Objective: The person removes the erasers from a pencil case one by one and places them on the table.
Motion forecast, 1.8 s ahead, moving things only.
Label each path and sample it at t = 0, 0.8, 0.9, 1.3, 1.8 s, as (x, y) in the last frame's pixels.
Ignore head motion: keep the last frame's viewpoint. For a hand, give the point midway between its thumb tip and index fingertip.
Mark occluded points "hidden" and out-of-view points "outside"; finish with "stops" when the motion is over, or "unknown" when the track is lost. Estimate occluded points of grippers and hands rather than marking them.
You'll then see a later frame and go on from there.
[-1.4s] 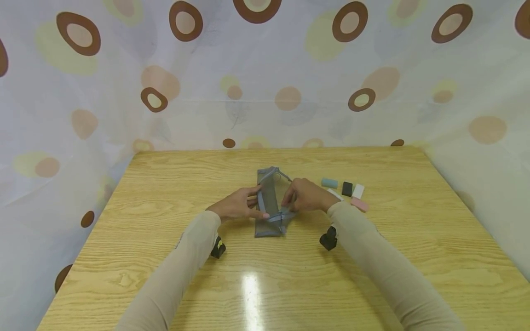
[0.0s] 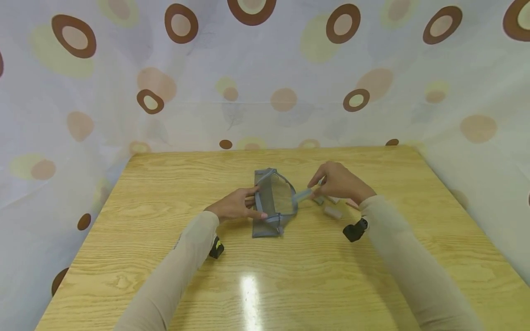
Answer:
blue-gray eraser: (303, 195) (329, 210) (331, 213) (335, 222) (337, 224)
right hand: (314, 192) (338, 209) (339, 211) (345, 219) unknown

